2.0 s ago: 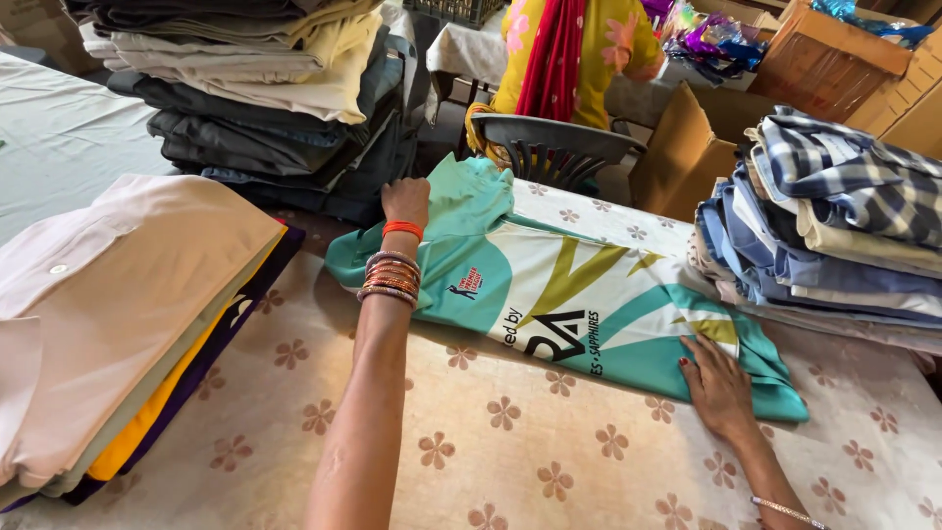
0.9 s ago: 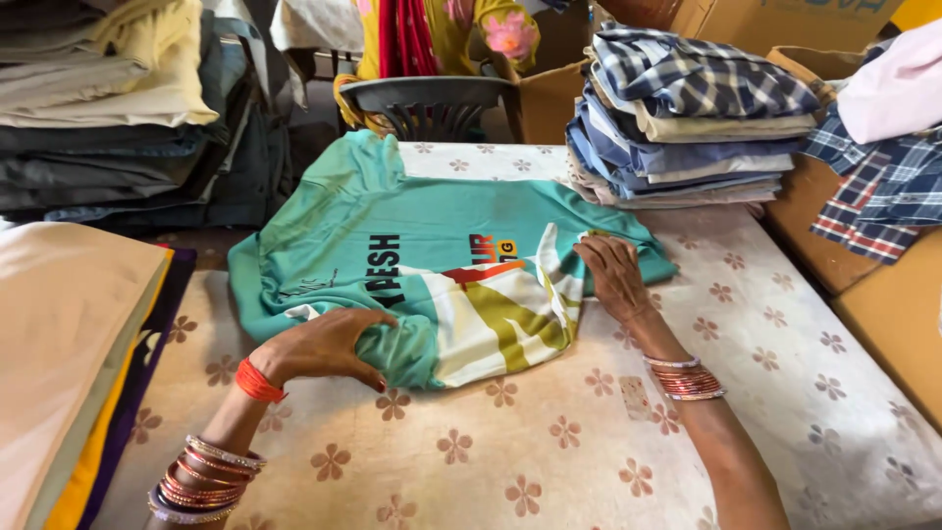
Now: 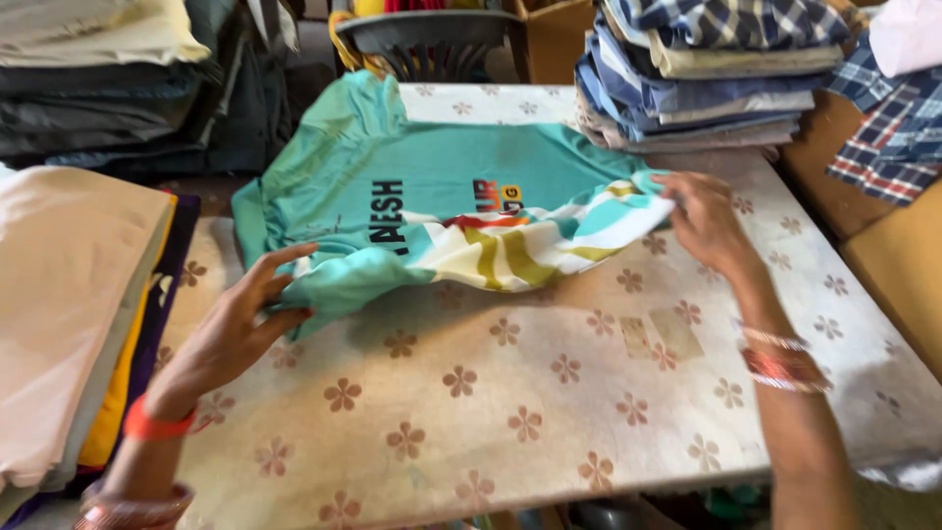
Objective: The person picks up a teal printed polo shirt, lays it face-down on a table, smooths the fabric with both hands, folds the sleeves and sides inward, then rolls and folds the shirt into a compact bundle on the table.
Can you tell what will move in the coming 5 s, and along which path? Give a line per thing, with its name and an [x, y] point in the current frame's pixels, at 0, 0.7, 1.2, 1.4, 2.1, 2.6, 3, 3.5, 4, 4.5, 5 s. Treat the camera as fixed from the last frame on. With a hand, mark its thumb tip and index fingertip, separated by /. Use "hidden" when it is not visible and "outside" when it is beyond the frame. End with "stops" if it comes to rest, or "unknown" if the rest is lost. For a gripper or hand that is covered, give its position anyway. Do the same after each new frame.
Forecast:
teal printed polo shirt: [464, 224] [460, 277] [446, 278] [447, 270] [447, 248] [449, 240] [455, 252] [450, 253] [448, 251] [459, 266] [445, 271]
left hand: [310, 315]/[310, 258] [274, 509]/[269, 489] outside [248, 489]/[261, 464] [274, 337]/[266, 318] [285, 346]/[282, 345] [203, 352]/[201, 351] [192, 355]/[192, 351] [192, 358]/[188, 355] [208, 360]/[199, 357] [213, 430]/[179, 389]

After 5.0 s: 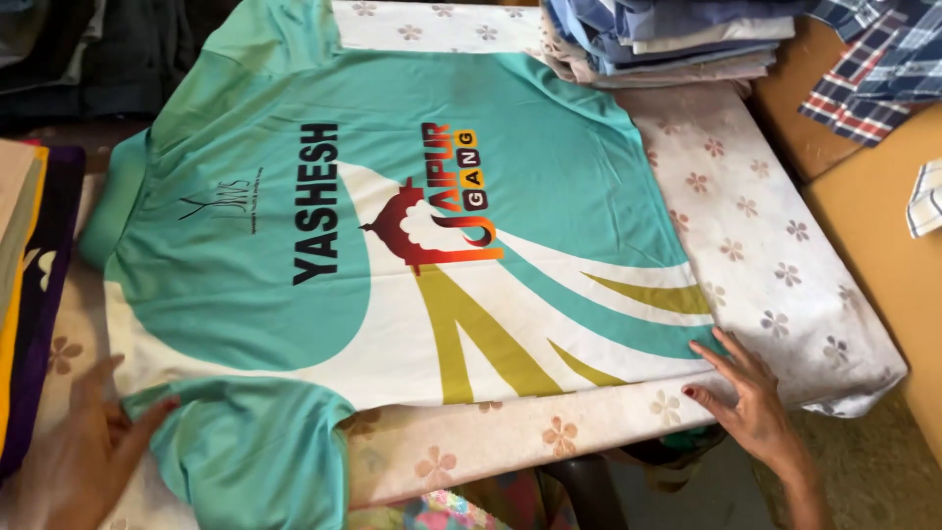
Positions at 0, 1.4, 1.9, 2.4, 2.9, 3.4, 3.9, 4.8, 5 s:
teal printed polo shirt: [419, 221] [436, 241] [420, 262] [429, 256] [436, 251] [436, 255] [432, 257] [420, 263] [420, 263]
left hand: [171, 403]/[123, 362] outside/[219, 520] outside [100, 419]/[114, 394] [183, 105]/[189, 109] [184, 95]/[184, 92] [206, 97]/[203, 79] [287, 131]/[256, 99] [289, 131]/[258, 101]
right hand: [683, 399]/[690, 343] [742, 345]/[736, 328] unknown

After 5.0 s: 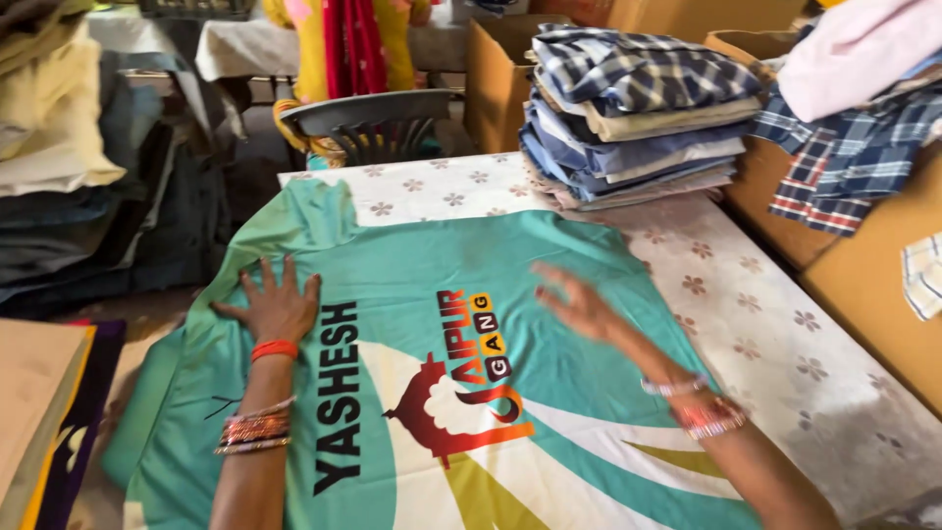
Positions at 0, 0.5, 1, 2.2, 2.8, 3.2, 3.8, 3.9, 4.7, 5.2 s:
left hand: [316, 278]/[290, 255] [316, 280]/[288, 257] [312, 281]/[286, 259] [314, 279]/[287, 257] [312, 275]/[285, 252] [316, 278]/[282, 252] [320, 275]/[289, 254] [320, 276]/[290, 255] [322, 275]/[292, 254] [339, 317]/[319, 292]
right hand: [541, 301]/[532, 273] [587, 236]/[606, 230] [613, 241]/[606, 233] [602, 229]/[623, 217] [583, 210]/[593, 202] [487, 242]/[491, 217] [395, 244]/[394, 220] [397, 241]/[399, 219] [627, 253]/[643, 228] [510, 358]/[520, 311]

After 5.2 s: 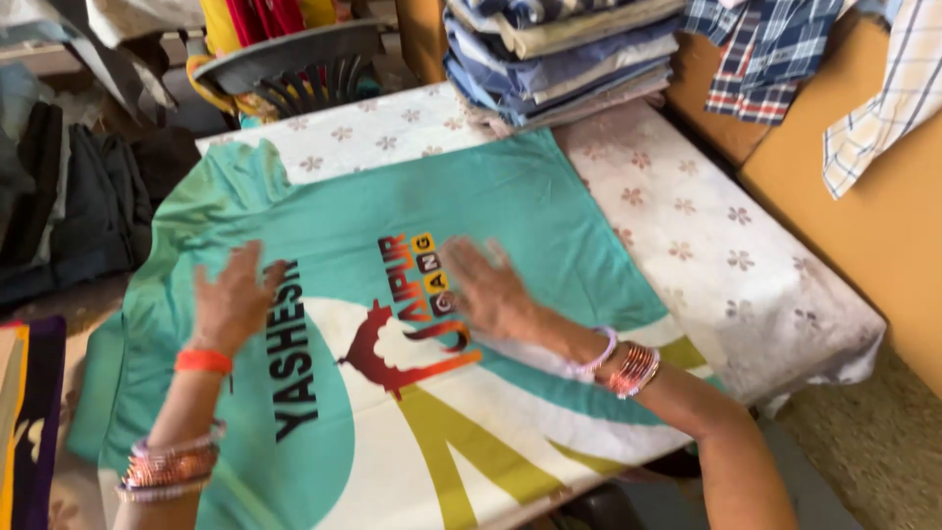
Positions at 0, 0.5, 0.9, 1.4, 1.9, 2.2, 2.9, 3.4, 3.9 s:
left hand: [276, 268]/[253, 245] [253, 380]/[236, 336] [237, 391]/[210, 354] [308, 480]/[250, 425] [149, 506]/[89, 480] [292, 460]/[226, 415] [338, 466]/[278, 407] outside outside/[164, 499]
right hand: [452, 287]/[457, 240] [618, 280]/[634, 247] [602, 272]/[618, 233] [534, 377]/[521, 327] [646, 320]/[654, 279] [580, 366]/[573, 314] [579, 373]/[586, 313] [683, 380]/[680, 357] [642, 366]/[669, 312]

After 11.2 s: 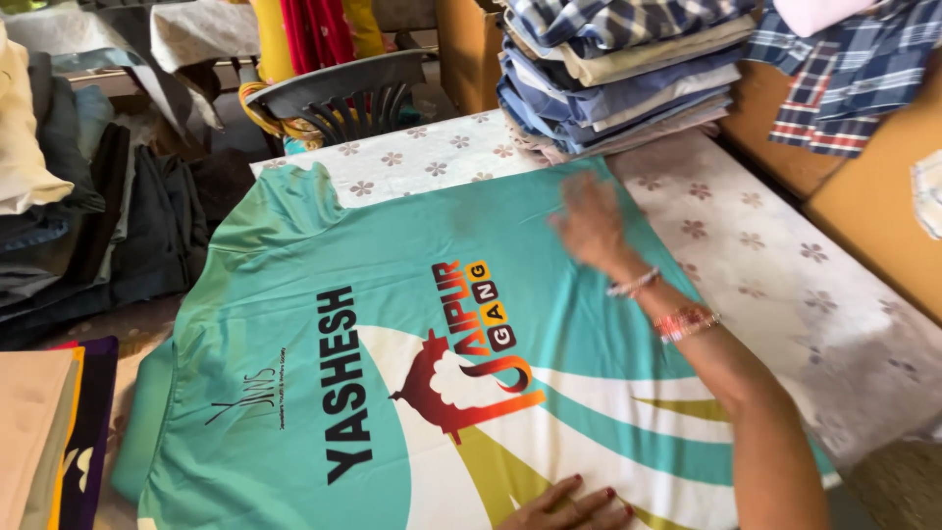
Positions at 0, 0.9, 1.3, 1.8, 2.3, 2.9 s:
right hand: [557, 220]/[576, 179] [647, 256]/[668, 223] [573, 340]/[593, 293] [688, 360]/[704, 313] [691, 365]/[725, 315] [730, 399]/[736, 348]

